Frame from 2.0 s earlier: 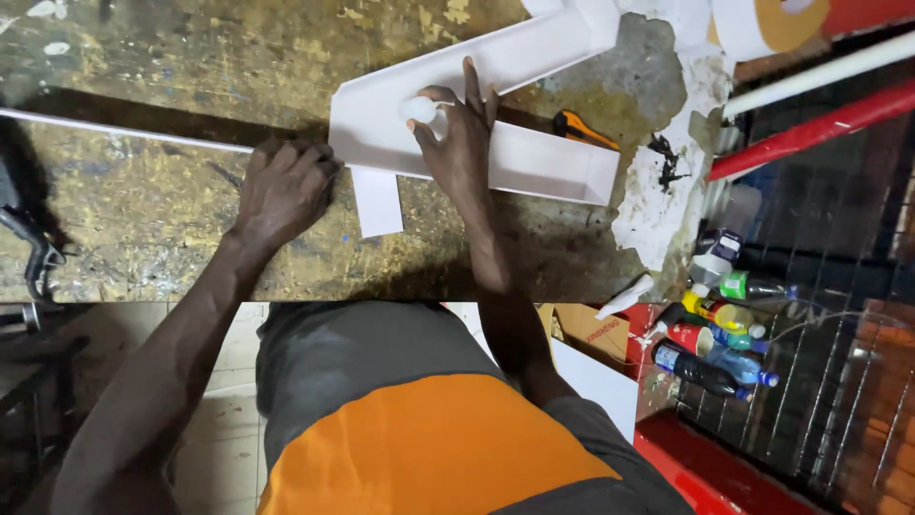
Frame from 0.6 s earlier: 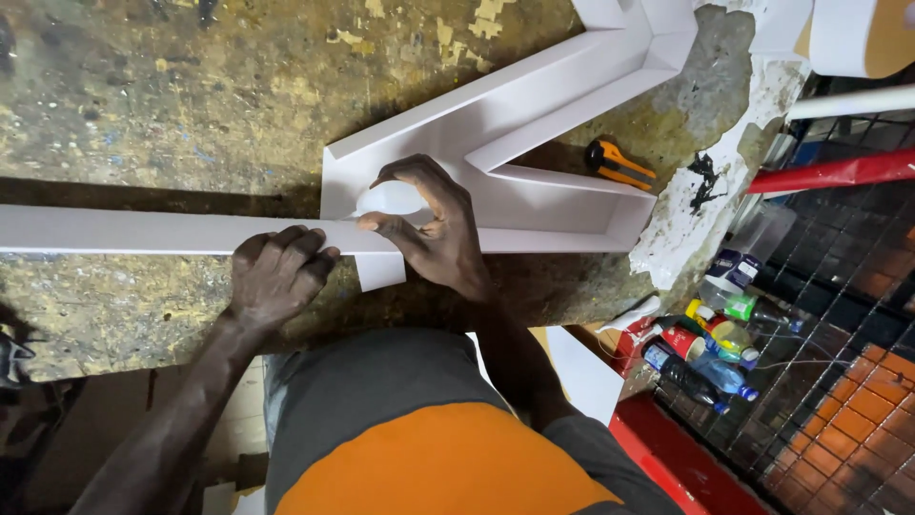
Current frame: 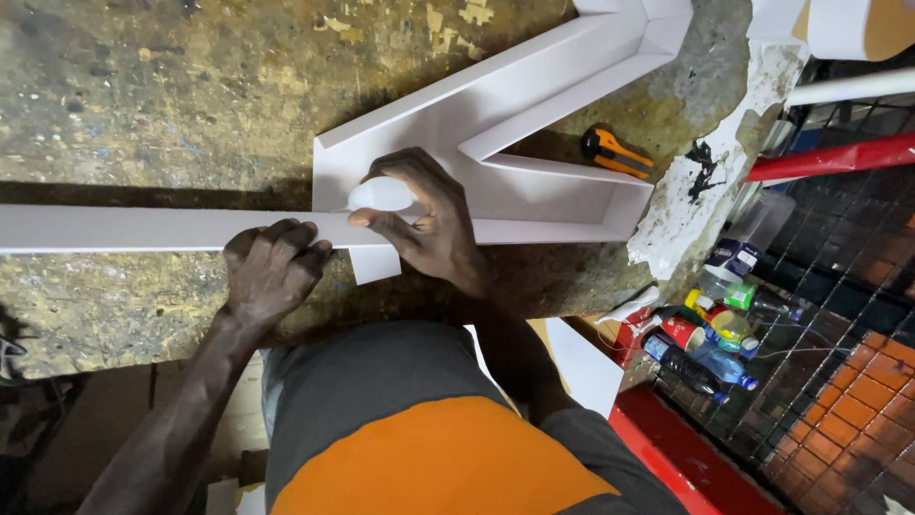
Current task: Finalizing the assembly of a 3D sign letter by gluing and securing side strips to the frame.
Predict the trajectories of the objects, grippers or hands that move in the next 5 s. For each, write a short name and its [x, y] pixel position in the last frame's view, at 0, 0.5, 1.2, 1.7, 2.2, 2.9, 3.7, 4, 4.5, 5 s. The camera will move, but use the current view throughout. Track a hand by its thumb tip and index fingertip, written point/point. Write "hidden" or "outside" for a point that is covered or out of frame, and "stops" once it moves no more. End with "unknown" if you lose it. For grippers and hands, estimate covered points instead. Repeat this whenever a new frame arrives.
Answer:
small white glue bottle: [382, 196] [409, 190] [437, 186] [432, 173] [368, 171] stops
orange and black utility knife: [616, 152] [616, 152] [616, 152] [616, 152] [616, 152] [616, 152] [603, 141] [589, 126] [650, 118] [542, 293]
long white side strip: [157, 229] [168, 230] [167, 231] [157, 231] [134, 216] [186, 214] [256, 284] [213, 262] [182, 262] [162, 240]
left hand: [330, 241]/[324, 246] [329, 242]/[320, 249] [328, 237]/[320, 244] [325, 238]/[319, 242] [321, 229]/[323, 228] [315, 211]/[300, 196] [362, 250]/[347, 254] [346, 237]/[329, 231] [356, 234]/[343, 235] [330, 224]/[331, 229]
right hand: [355, 215]/[365, 181] [380, 205]/[396, 175] [406, 203]/[424, 176] [419, 201]/[448, 163] [366, 208]/[358, 178] [644, 240]/[641, 218] [609, 152]/[618, 141] [583, 145]/[598, 121] [616, 110]/[640, 81] [480, 291]/[475, 277]

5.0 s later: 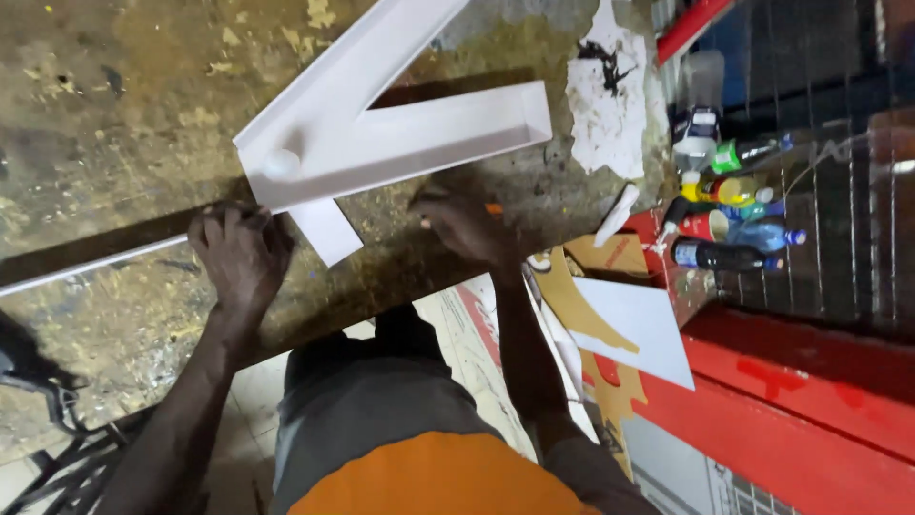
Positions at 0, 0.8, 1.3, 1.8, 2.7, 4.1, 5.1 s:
orange and black utility knife: [479, 209] [454, 207] stops
black hair straightener: [20, 358] [20, 358] [20, 358] [20, 358] [20, 358] [20, 358] outside
long white side strip: [131, 253] [126, 240] [132, 233] [125, 233] [135, 230] [75, 248] [116, 242]
left hand: [272, 216]/[269, 216] [277, 227]/[268, 217] [267, 226]/[261, 214] [271, 220]/[258, 212] [267, 229]/[261, 220] [77, 255]/[1, 227] outside
right hand: [421, 227]/[410, 216] [342, 262]/[333, 247] [357, 246]/[337, 222] [363, 233]/[353, 216] [363, 233]/[351, 212] [341, 211]/[334, 194] [96, 320]/[73, 304]

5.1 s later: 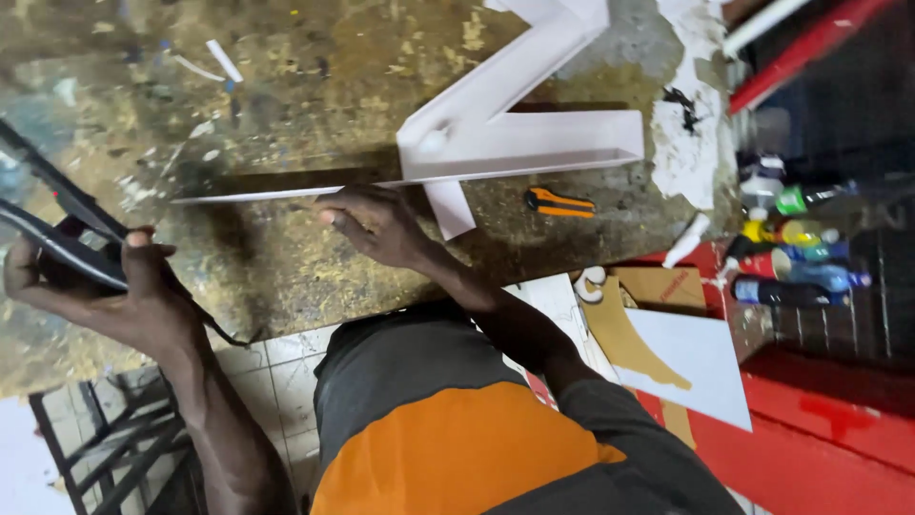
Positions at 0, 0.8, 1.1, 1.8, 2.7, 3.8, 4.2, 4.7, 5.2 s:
small white glue bottle: [433, 137] [433, 137] [433, 137] [433, 137] [403, 54] [419, 57] stops
black hair straightener: [69, 229] [411, 127] [473, 143] [581, 131] [653, 132] [593, 148] [577, 141] [540, 147] [508, 128]
long white side strip: [290, 193] [275, 195] [275, 195] [275, 195] [275, 195] [268, 196] [291, 206] [312, 225] [318, 228]
left hand: [126, 232]/[51, 241] [402, 184]/[398, 151] [458, 197]/[454, 154] [430, 173]/[424, 140] [423, 72]/[406, 59] [386, 197]/[395, 192] [392, 201]/[416, 187] [424, 196]/[423, 188] [419, 176]/[428, 138]
right hand: [330, 217]/[314, 204] [420, 210]/[426, 181] [449, 211]/[454, 161] [581, 185]/[613, 131] [644, 172]/[656, 129] [624, 152]/[626, 97] [598, 150]/[598, 105] [570, 179]/[527, 122] [543, 155]/[494, 118]

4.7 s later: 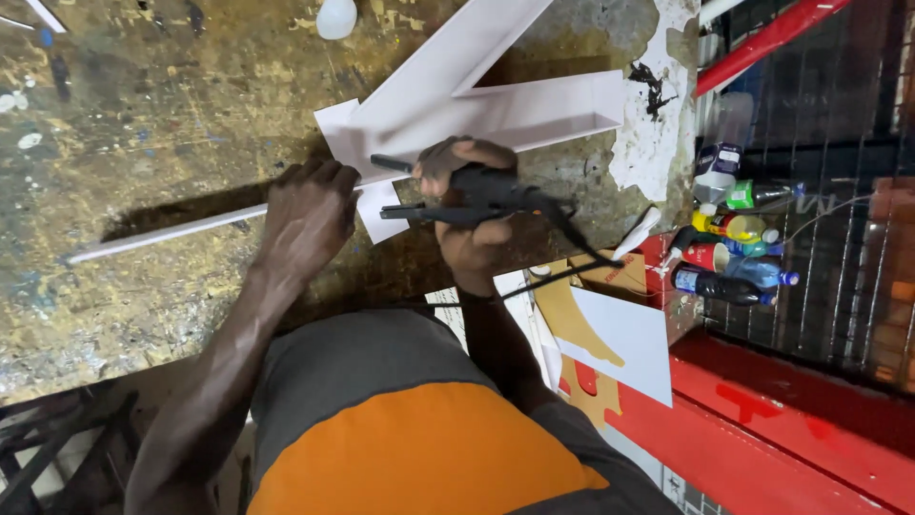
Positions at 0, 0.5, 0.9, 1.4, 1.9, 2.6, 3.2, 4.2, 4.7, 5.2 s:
black hair straightener: [475, 193] [438, 163] [430, 137] [424, 147] [419, 150] [412, 139] [417, 145] [424, 189] [420, 201] [418, 204]
long white side strip: [214, 220] [217, 232] [223, 228] [221, 220] [227, 228] [231, 223] [233, 221] [234, 218] [224, 197] [217, 196]
left hand: [349, 198]/[347, 189] [338, 182]/[349, 135] [386, 197]/[349, 124] [360, 174]/[355, 109] [369, 180]/[359, 121] [354, 167]/[361, 117] [353, 169]/[363, 117] [376, 197]/[369, 178] [365, 188]/[359, 180] [364, 194]/[362, 151]
right hand: [508, 236]/[463, 149] [480, 199]/[422, 138] [461, 179]/[418, 121] [450, 190]/[414, 135] [437, 205]/[401, 131] [447, 186]/[397, 125] [442, 189]/[401, 130] [420, 230]/[398, 166] [430, 232]/[397, 168] [424, 253]/[392, 143]

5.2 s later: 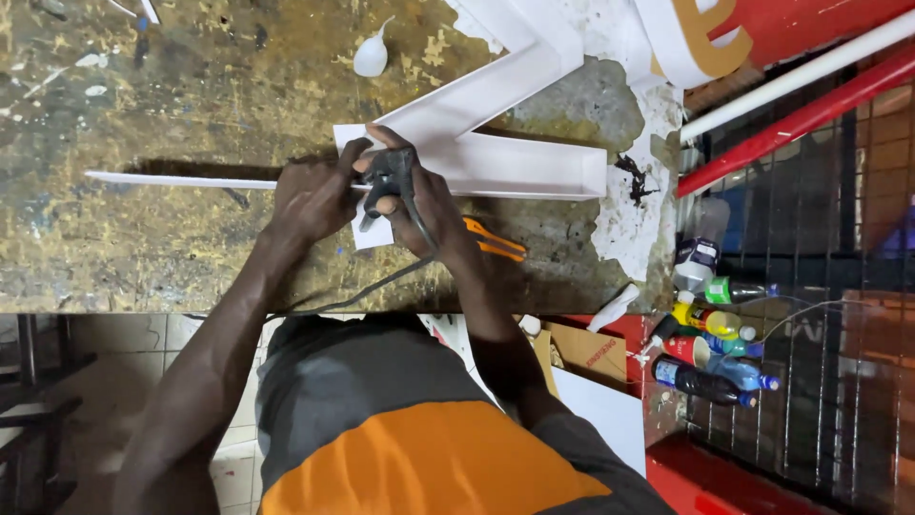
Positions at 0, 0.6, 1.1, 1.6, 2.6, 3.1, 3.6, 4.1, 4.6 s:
long white side strip: [224, 182] [222, 183] [223, 173] [223, 165] [223, 158] [225, 133] [226, 120] [223, 138] [227, 115]
right hand: [380, 211]/[376, 126] [380, 205]/[372, 130] [377, 196]/[366, 130] [381, 197]/[369, 140] [377, 195]/[363, 149] [355, 183]/[384, 123] [369, 191]/[358, 161] [364, 193]/[356, 157] [368, 192]/[359, 153]

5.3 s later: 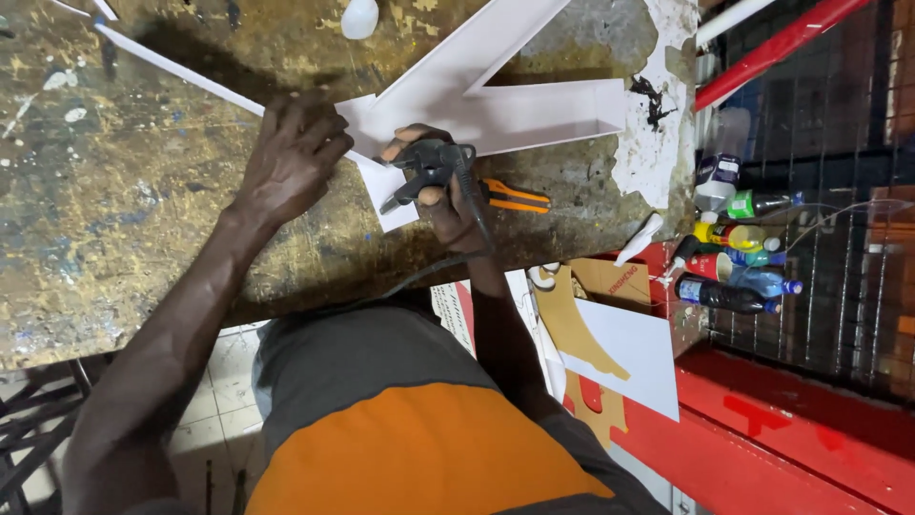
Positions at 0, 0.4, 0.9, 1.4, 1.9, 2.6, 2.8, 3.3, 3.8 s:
long white side strip: [236, 99] [266, 68] [256, 81] [242, 125] [236, 140] [245, 101] [252, 85] [276, 85] [293, 72]
left hand: [324, 150]/[344, 141] [334, 151]/[354, 139] [380, 174]/[366, 150] [386, 170]/[366, 168] [382, 171]/[367, 170] [378, 170]/[377, 144] [383, 168]/[386, 135] [368, 163]/[390, 134] [351, 141]/[391, 126]
right hand: [427, 195]/[404, 134] [427, 186]/[412, 131] [419, 181]/[397, 147] [408, 181]/[426, 144] [418, 182]/[438, 160] [423, 184]/[442, 158] [426, 190]/[436, 156] [424, 195]/[399, 156] [404, 197]/[394, 158]

